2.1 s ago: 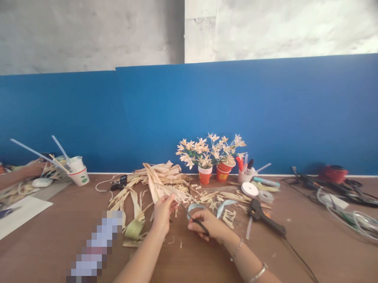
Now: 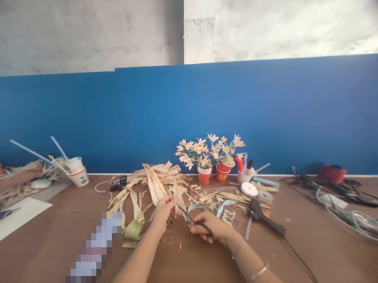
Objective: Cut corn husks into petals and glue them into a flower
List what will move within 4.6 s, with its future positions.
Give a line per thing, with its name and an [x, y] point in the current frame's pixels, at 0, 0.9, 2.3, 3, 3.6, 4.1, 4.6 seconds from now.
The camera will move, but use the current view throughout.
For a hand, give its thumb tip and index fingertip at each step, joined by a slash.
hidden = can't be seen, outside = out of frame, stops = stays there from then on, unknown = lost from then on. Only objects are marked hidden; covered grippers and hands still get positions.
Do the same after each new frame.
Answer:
black-handled scissors: [194, 222] [197, 221] [193, 214] [199, 208] [191, 223] [192, 215] [193, 214]
pale corn husk strip: [178, 197] [174, 195] [172, 192] [170, 197] [165, 193] [170, 202] [170, 202]
left hand: [180, 198]/[178, 203] [176, 196]/[173, 200] [175, 194]/[171, 199] [178, 196]/[176, 196] [169, 192]/[167, 194] [184, 199]/[184, 202] [183, 199]/[184, 202]
right hand: [190, 230]/[194, 234] [193, 229]/[193, 229] [188, 216]/[187, 209] [190, 208]/[192, 203] [182, 226]/[186, 225] [183, 216]/[186, 218] [183, 215]/[188, 218]

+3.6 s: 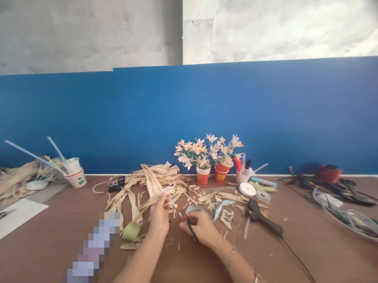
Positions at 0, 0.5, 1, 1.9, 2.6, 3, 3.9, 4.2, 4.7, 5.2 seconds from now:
black-handled scissors: [189, 223] [191, 215] [191, 214] [202, 204] [190, 221] [189, 218] stops
pale corn husk strip: [164, 193] [168, 203] [169, 202] [182, 198] [172, 195] stops
left hand: [168, 192]/[165, 194] [182, 199]/[182, 203] [182, 200]/[182, 203] [190, 205]/[190, 207] [179, 197]/[177, 202] [180, 197]/[180, 203] [179, 196]/[181, 204] [180, 196]/[181, 203] [179, 196]/[180, 205] [179, 197]/[179, 206]
right hand: [181, 226]/[184, 226] [181, 217]/[184, 218] [181, 215]/[186, 218] [190, 207]/[194, 202] [180, 221]/[182, 221] [179, 221]/[183, 222] [180, 219]/[184, 222] [180, 218]/[185, 222] [182, 219]/[185, 223] [183, 220]/[188, 226]

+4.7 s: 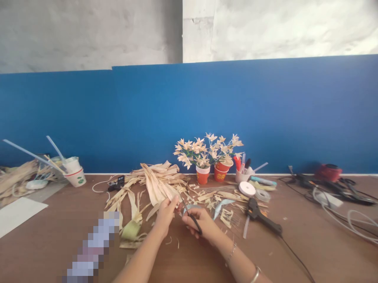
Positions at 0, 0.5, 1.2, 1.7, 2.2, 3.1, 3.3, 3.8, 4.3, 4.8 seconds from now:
right hand: [181, 218]/[185, 222] [183, 220]/[188, 225] [183, 221]/[188, 227] [185, 222]/[190, 228] [184, 225]/[189, 229] [184, 223]/[188, 228] [184, 223]/[188, 228] [183, 223]/[189, 229] [184, 227]/[189, 232] [184, 228]/[189, 232]

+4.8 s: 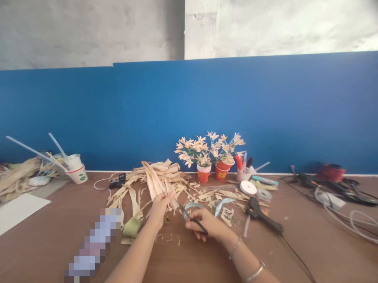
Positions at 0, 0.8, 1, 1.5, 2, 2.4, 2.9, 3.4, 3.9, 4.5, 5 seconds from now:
black-handled scissors: [192, 219] [190, 221] [189, 221] [191, 221] [192, 219] [192, 218] [192, 218] [192, 218] [197, 209] [198, 204] [187, 216]
right hand: [184, 226]/[189, 230] [184, 230]/[188, 233] [184, 230]/[188, 233] [185, 229]/[189, 233] [184, 227]/[188, 229] [183, 225]/[189, 228] [183, 224]/[189, 226] [183, 224]/[189, 225] [190, 212]/[191, 214] [189, 205]/[190, 204] [177, 220]/[181, 218]

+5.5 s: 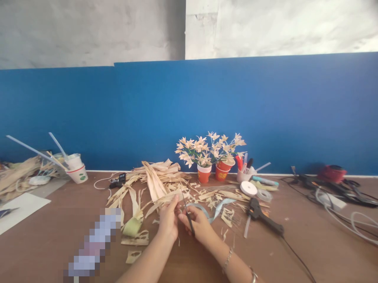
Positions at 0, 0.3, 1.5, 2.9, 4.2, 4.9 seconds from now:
pale corn husk strip: [168, 199] [168, 198] [173, 193] [175, 194] [173, 198] [172, 197]
right hand: [178, 216]/[184, 219] [178, 215]/[184, 220] [180, 217]/[181, 220] [184, 218]/[188, 223] [187, 225]/[191, 230] [186, 229]/[189, 233]

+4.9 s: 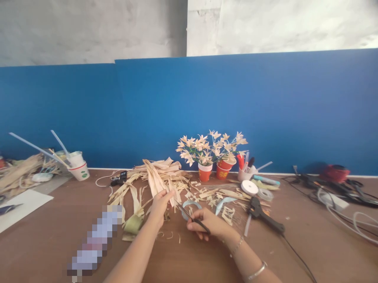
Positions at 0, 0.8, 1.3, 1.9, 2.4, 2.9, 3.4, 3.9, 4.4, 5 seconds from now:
black-handled scissors: [193, 219] [193, 220] [193, 218] [193, 217] [194, 216] [194, 216] [196, 216] [196, 218] [196, 218] [203, 214]
right hand: [186, 227]/[189, 230] [187, 228]/[189, 231] [188, 226]/[191, 229] [187, 224]/[191, 227] [185, 223]/[189, 226] [186, 223]/[189, 226] [190, 223]/[192, 227] [191, 225]/[194, 229] [191, 225]/[194, 229] [197, 218]/[196, 216]

